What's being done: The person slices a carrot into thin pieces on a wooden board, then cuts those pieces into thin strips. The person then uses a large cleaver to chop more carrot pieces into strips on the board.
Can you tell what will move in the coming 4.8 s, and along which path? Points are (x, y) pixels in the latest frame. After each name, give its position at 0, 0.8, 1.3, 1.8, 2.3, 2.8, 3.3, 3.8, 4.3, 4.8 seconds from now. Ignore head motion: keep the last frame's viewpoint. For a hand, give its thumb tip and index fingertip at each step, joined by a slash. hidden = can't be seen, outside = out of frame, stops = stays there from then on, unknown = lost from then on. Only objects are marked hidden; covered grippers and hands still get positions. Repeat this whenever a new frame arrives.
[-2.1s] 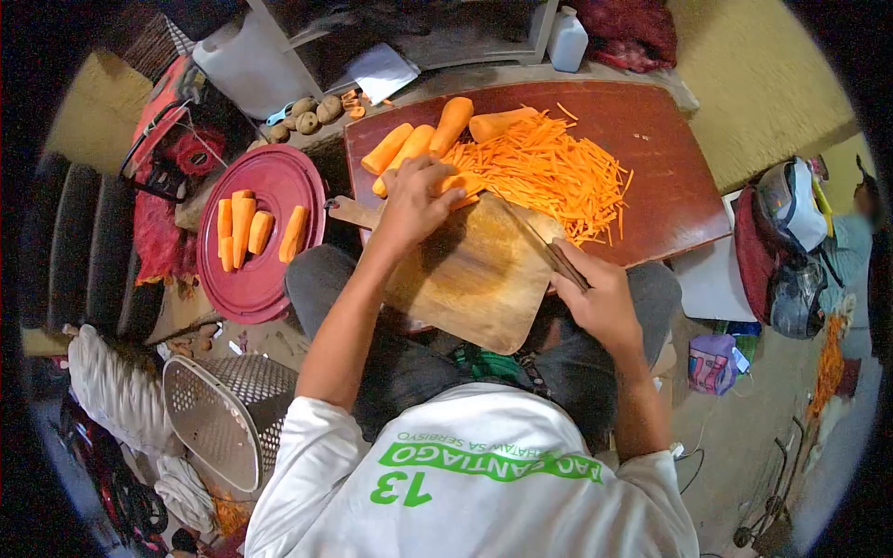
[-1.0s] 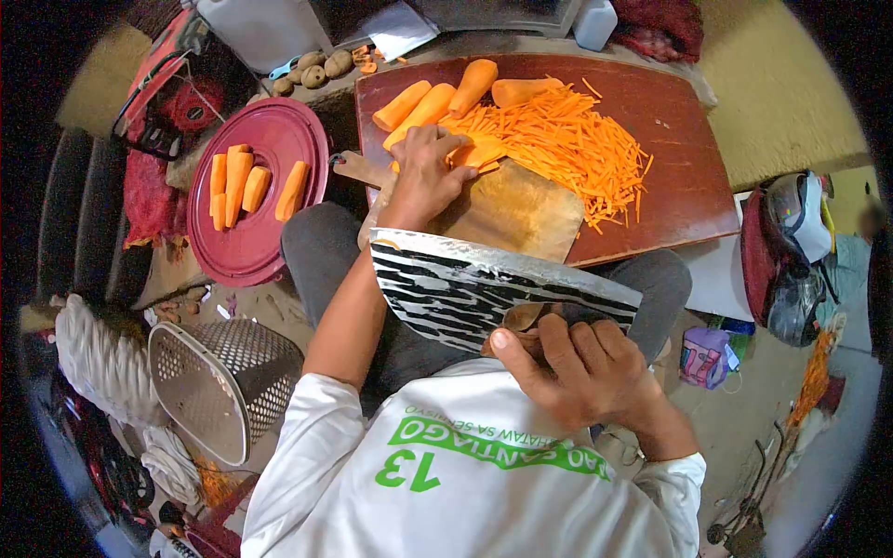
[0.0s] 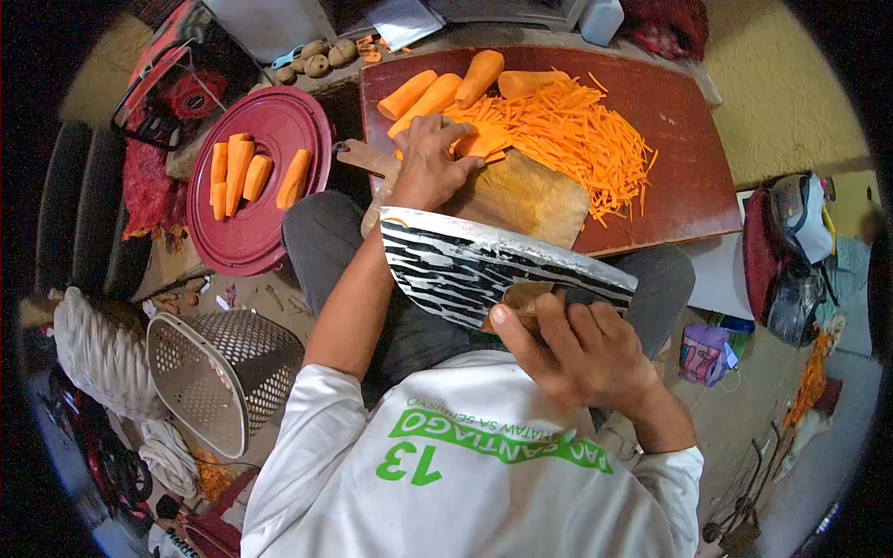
cleaver with wooden handle: (500, 271) (494, 269) (502, 264) (509, 247) (517, 234) (538, 227) (565, 239) (552, 239) (551, 239) (538, 238)
stack of carrot slices: hidden hidden hidden hidden hidden hidden (489, 220) (493, 235) (500, 240) (493, 246)
left hand: (479, 165)/(470, 133) (476, 162)/(466, 134) (477, 168)/(464, 135) (478, 169)/(462, 137) (477, 164)/(462, 138) (483, 173)/(468, 141) (489, 245)/(480, 208) (492, 267)/(491, 225) (496, 267)/(492, 235) (521, 259)/(480, 195)
right hand: (523, 330)/(496, 308) (518, 330)/(493, 310) (521, 322)/(501, 299) (543, 312)/(539, 257) (579, 275)/(547, 256) (583, 259)/(561, 237) (601, 264)/(581, 247) (594, 262)/(569, 246) (586, 258)/(569, 244) (587, 262)/(558, 248)

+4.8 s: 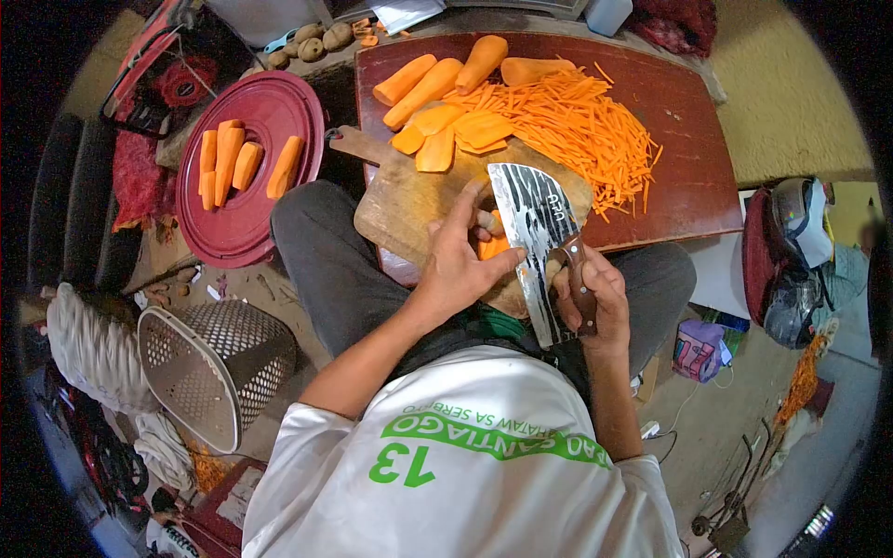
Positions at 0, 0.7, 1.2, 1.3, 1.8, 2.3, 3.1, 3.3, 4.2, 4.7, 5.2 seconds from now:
cleaver with wooden handle: (540, 234) (537, 243) (538, 245) (544, 245) (563, 239) (525, 221) (514, 232) (526, 247) (528, 249) (529, 253) (518, 244)
stack of carrot slices: (493, 240) (492, 234) (494, 241) (497, 239) (504, 235) (504, 230) (501, 223) stops
left hand: (522, 255)/(480, 186) (508, 239)/(476, 183) (485, 255)/(490, 217) (490, 264)/(494, 227) (502, 266)/(501, 236) (506, 261)/(499, 236) (500, 270)/(506, 249) (500, 266)/(510, 242) (500, 268)/(502, 252) stops
right hand: (591, 261)/(560, 244) (593, 269)/(559, 259) (590, 271)/(560, 256) (590, 272)/(563, 256) (579, 273)/(576, 247) (540, 262)/(542, 230) (528, 298)/(535, 265) (535, 307)/(540, 272) (541, 303)/(543, 276) (539, 303)/(541, 283) (530, 293)/(532, 268)

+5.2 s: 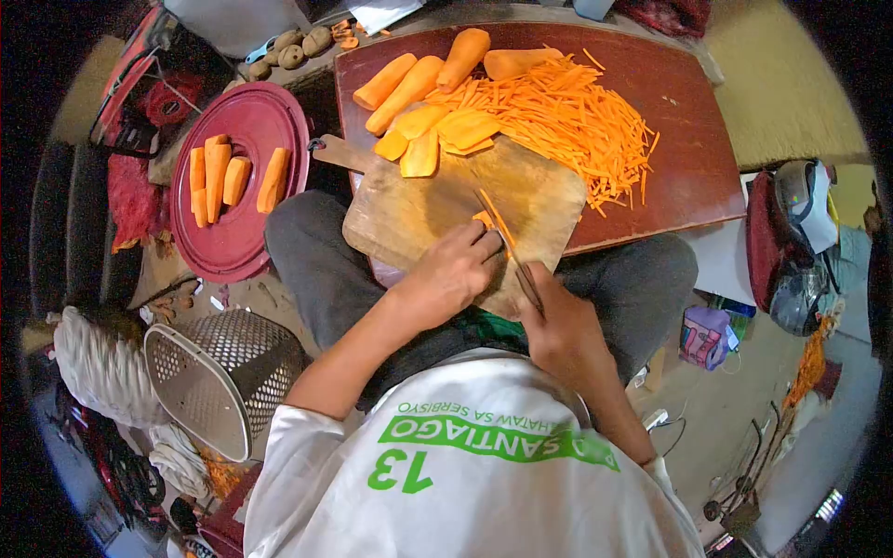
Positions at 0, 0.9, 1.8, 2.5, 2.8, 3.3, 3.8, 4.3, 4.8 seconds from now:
cleaver with wooden handle: (508, 248) (505, 250) (511, 259) (514, 265) (496, 229) (498, 236) (505, 255) (514, 269) (510, 267)
right hand: (523, 299)/(524, 272) (519, 304)/(522, 273) (523, 304)/(524, 277) (534, 315)/(535, 287) (516, 281)/(514, 255) (516, 286)/(517, 260) (521, 304)/(522, 279) (529, 315)/(530, 292) (520, 312)/(522, 288)

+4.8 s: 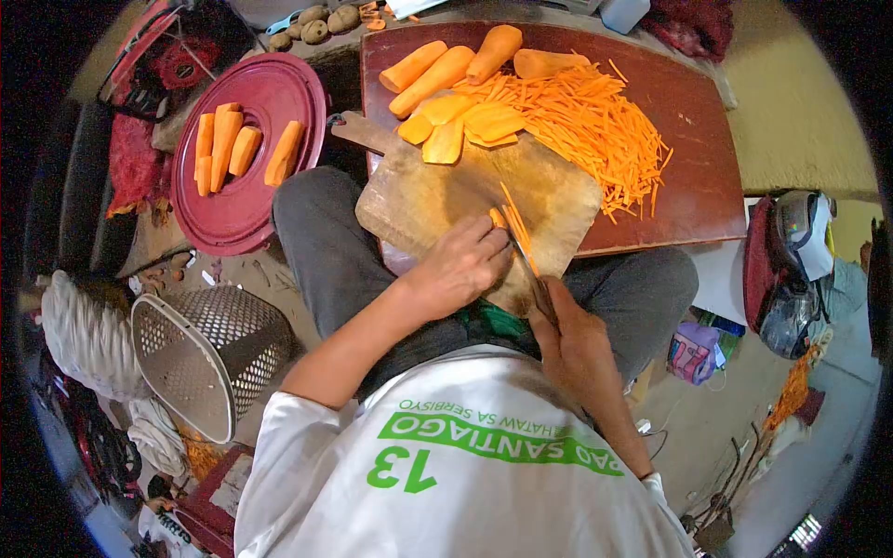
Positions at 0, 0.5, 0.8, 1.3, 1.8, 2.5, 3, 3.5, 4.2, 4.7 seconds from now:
cleaver with wooden handle: (527, 262) (520, 254) (524, 260) (528, 270) (524, 269) (508, 234) (516, 246) (517, 255) (505, 230) (511, 255)
right hand: (534, 308)/(537, 284) (531, 301)/(533, 277) (532, 312)/(540, 277) (537, 317)/(539, 290) (535, 314)/(538, 290) (517, 283)/(527, 249) (528, 299)/(532, 274) (529, 306)/(533, 275) (515, 270)/(517, 244) (534, 303)/(534, 276)

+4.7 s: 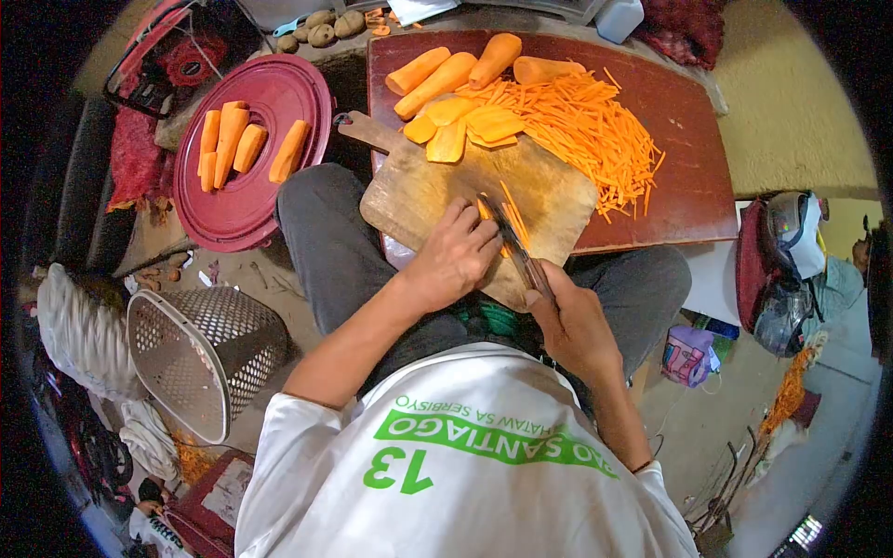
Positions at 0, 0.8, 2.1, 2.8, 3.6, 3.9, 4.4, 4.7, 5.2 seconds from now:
cleaver with wooden handle: (512, 248) (513, 248) (502, 231) (516, 225) (521, 269) (528, 272) (505, 268) (569, 243) (527, 237)
left hand: (487, 258)/(496, 237) (487, 263)/(494, 242) (487, 257)/(491, 242) (485, 238)/(491, 222) (498, 221)/(515, 177) (521, 248)/(524, 184) (501, 187)/(497, 156) (480, 244)/(480, 206) (491, 253)/(496, 211)
right hand: (534, 294)/(533, 269) (528, 300)/(530, 268) (523, 272)/(520, 251) (535, 273)/(532, 246) (533, 312)/(527, 274) (530, 310)/(526, 273) (538, 315)/(538, 281) (602, 265)/(584, 254) (555, 255)/(534, 252)

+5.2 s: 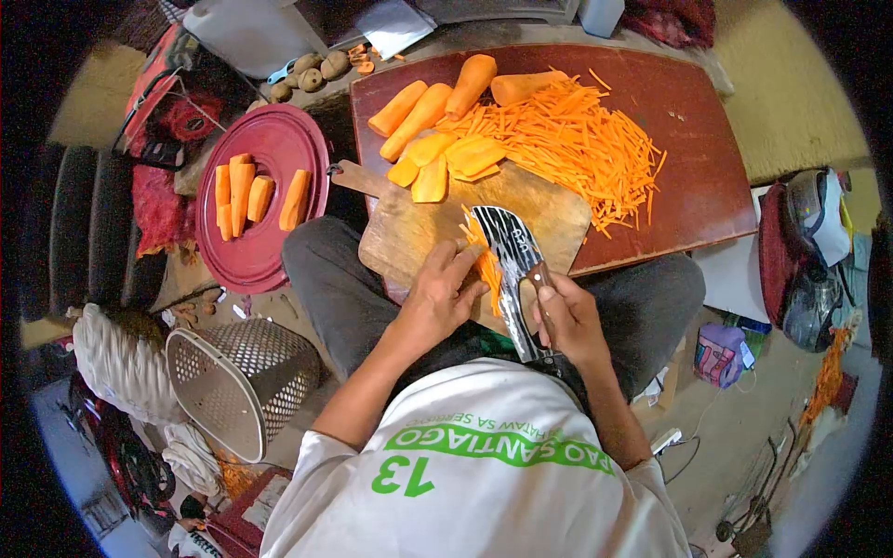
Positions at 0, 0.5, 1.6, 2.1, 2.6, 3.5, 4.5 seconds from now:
cleaver with wooden handle: (515, 268) (537, 249) (606, 140) (610, 161) (519, 303) (573, 236) (592, 211)
stack of carrot slices: (484, 262) (512, 250) hidden hidden hidden hidden hidden
stack of carrot slices: hidden hidden hidden hidden (477, 153) (480, 152) (481, 222)
left hand: (481, 287)/(481, 246) (504, 264)/(509, 225) (547, 153)/(571, 121) (532, 161)/(552, 130) (427, 206)/(421, 194) (478, 188)/(478, 167) (483, 246)/(471, 203)
right hand: (542, 284)/(526, 281) (575, 260)/(550, 264) (630, 160)/(616, 152) (633, 183)/(619, 172) (557, 334)/(548, 312) (594, 269)/(587, 247) (597, 236)/(598, 216)

